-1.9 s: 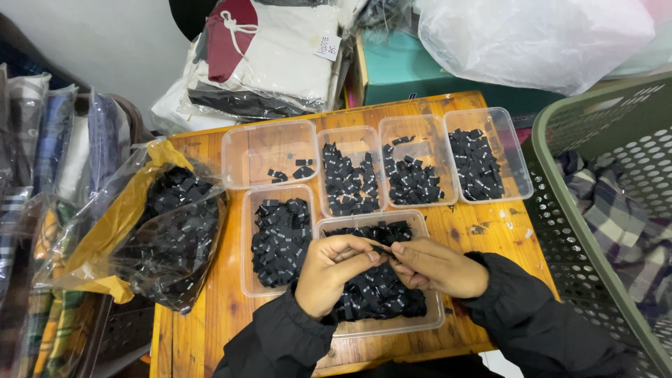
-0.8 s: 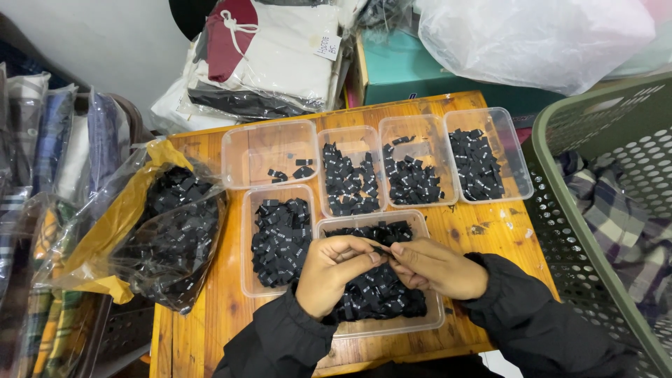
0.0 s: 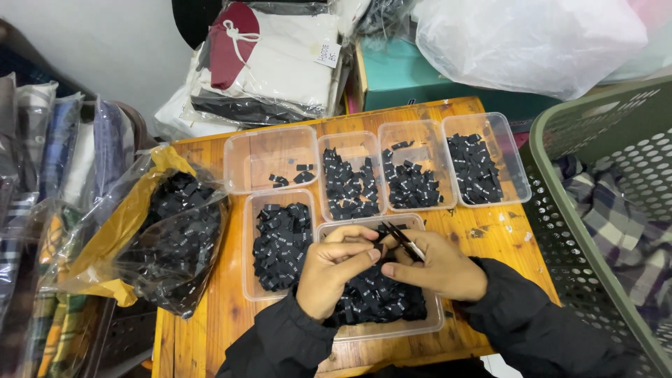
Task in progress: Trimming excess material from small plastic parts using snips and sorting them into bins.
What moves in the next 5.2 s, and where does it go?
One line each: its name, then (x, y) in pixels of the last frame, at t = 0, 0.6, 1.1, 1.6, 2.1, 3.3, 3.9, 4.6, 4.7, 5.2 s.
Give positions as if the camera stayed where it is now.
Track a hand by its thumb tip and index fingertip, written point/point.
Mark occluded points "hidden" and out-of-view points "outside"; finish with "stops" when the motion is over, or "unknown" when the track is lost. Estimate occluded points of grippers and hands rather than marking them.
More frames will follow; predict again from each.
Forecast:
small dark thread snips: (407, 244) (400, 247) (389, 253) (387, 257) (388, 257) (406, 242) (406, 232) (404, 240) (403, 236) (388, 245)
left hand: (379, 255)/(382, 249) (378, 255)/(379, 249) (376, 262)/(381, 261) (375, 262)/(378, 265) (376, 263)/(377, 266) (381, 257)/(383, 253) (382, 259)/(380, 259) (381, 257)/(382, 253) (376, 254)/(381, 251) (370, 245)/(374, 240)
right hand: (383, 268)/(379, 256) (390, 257)/(388, 273) (393, 249)/(409, 279) (391, 251)/(414, 278) (391, 251)/(414, 277) (382, 260)/(392, 265) (394, 244)/(389, 250) (388, 252)/(390, 256) (392, 247)/(394, 257) (395, 243)/(397, 272)

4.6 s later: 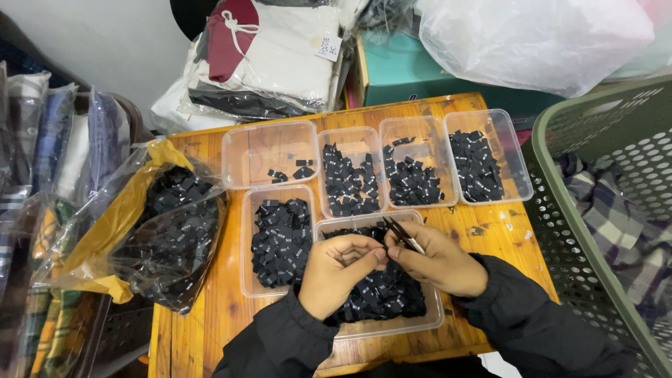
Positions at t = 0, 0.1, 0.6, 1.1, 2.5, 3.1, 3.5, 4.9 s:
small dark thread snips: (405, 237) (404, 234) (389, 243) stops
small black size tag: (385, 249) (382, 244) (375, 238) stops
left hand: (382, 255)/(383, 251) (377, 251)/(382, 249) (371, 243)/(375, 237) stops
right hand: (389, 250)/(390, 253) (393, 245)/(395, 254) (397, 241)/(398, 270) stops

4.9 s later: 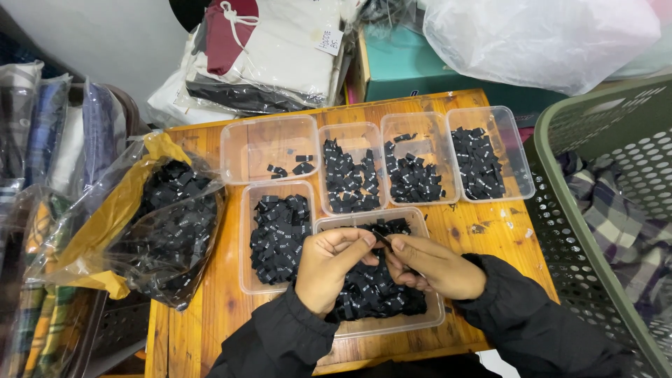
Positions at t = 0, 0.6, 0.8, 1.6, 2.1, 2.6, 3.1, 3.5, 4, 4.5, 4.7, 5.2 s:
small dark thread snips: (386, 242) (414, 223) (409, 228) (432, 212) (441, 185) (450, 196) (420, 246) (422, 243) stops
small black size tag: (376, 234) (382, 239) (385, 245) (414, 226) (426, 181) hidden hidden hidden hidden hidden hidden hidden
left hand: (371, 239)/(376, 237) (375, 243)/(383, 241) (380, 249)/(386, 247) (380, 256)/(386, 256) (381, 256)/(380, 250) (377, 260)/(374, 263) (375, 252)/(383, 252) (373, 249)/(381, 256) (374, 253)/(382, 249) (383, 257)/(386, 259) (380, 256)/(386, 257) (394, 263)/(391, 252)
right hand: (393, 241)/(400, 270) (396, 237)/(391, 236) (390, 246)/(387, 242) (417, 226)/(415, 228) (428, 183)/(431, 175) (425, 190)/(420, 184) (388, 257)/(382, 238) (393, 249)/(393, 247) (393, 252)/(388, 244) (392, 252)/(391, 250) stops

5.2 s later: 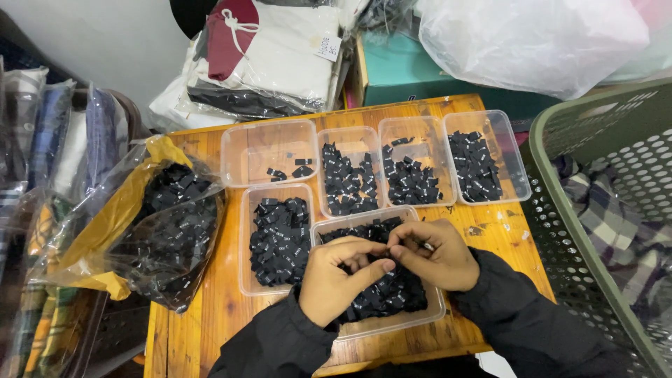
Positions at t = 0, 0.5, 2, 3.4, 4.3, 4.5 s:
small dark thread snips: (423, 244) (419, 249) (417, 246) (413, 240) (395, 244) (394, 243)
small black size tag: (385, 253) (384, 252) (386, 248) (389, 255) (379, 242) (379, 240)
left hand: (392, 263)/(389, 252) (381, 258)/(383, 258) (387, 260)/(386, 250) (388, 262)/(385, 255) (375, 249)/(378, 241) (374, 247)/(376, 239)
right hand: (391, 248)/(391, 252) (390, 251)/(386, 251) (390, 247)/(386, 247) (392, 255)/(393, 258) (402, 239)/(399, 271) (403, 239)/(400, 271)

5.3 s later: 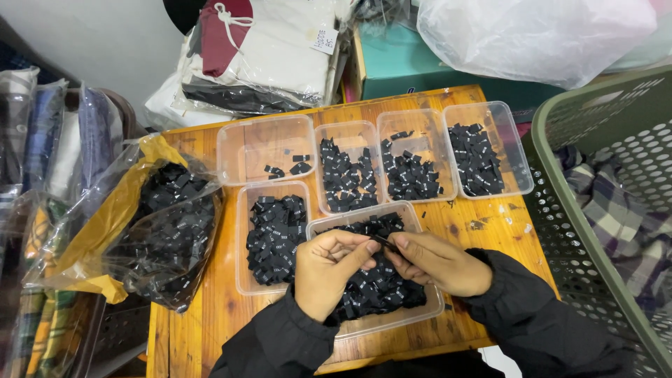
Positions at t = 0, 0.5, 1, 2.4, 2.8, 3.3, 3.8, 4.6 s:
small dark thread snips: (390, 245) (387, 243) (388, 244) (390, 246) (408, 237) (410, 231) (393, 242) (389, 246)
left hand: (373, 248)/(370, 242) (369, 242)/(372, 237) (375, 246)/(376, 239) (374, 247)/(378, 242) (378, 253)/(377, 236) (382, 256)/(384, 247) (369, 245)/(373, 236) (375, 248)/(379, 239)
right hand: (398, 239)/(398, 271) (396, 241)/(399, 272) (397, 241)/(399, 271) (397, 239)/(397, 271) (387, 250)/(384, 248) (389, 245)/(388, 249) (399, 238)/(401, 269) (396, 242)/(402, 270)

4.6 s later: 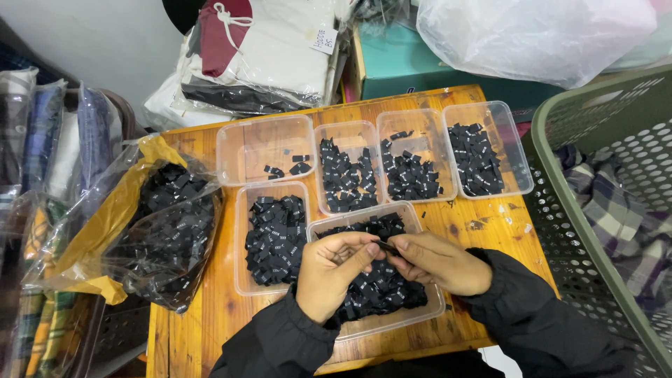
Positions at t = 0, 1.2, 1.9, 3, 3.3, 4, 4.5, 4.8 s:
small dark thread snips: (390, 247) (409, 233) (408, 228) (406, 235) (405, 238) (409, 235) (408, 231) (408, 229)
left hand: (375, 249)/(379, 240) (376, 250)/(374, 228) (374, 254)/(375, 234) (379, 257)/(375, 234) (392, 264)/(379, 226) (396, 271)/(388, 239) (391, 262)/(390, 255) (383, 255)/(386, 249)
right hand: (396, 242)/(402, 270) (389, 245)/(387, 246) (393, 239)/(389, 242) (385, 258)/(386, 253) (382, 260)/(390, 258) (388, 249)/(393, 253) (390, 247)/(389, 252) (393, 245)/(393, 248)

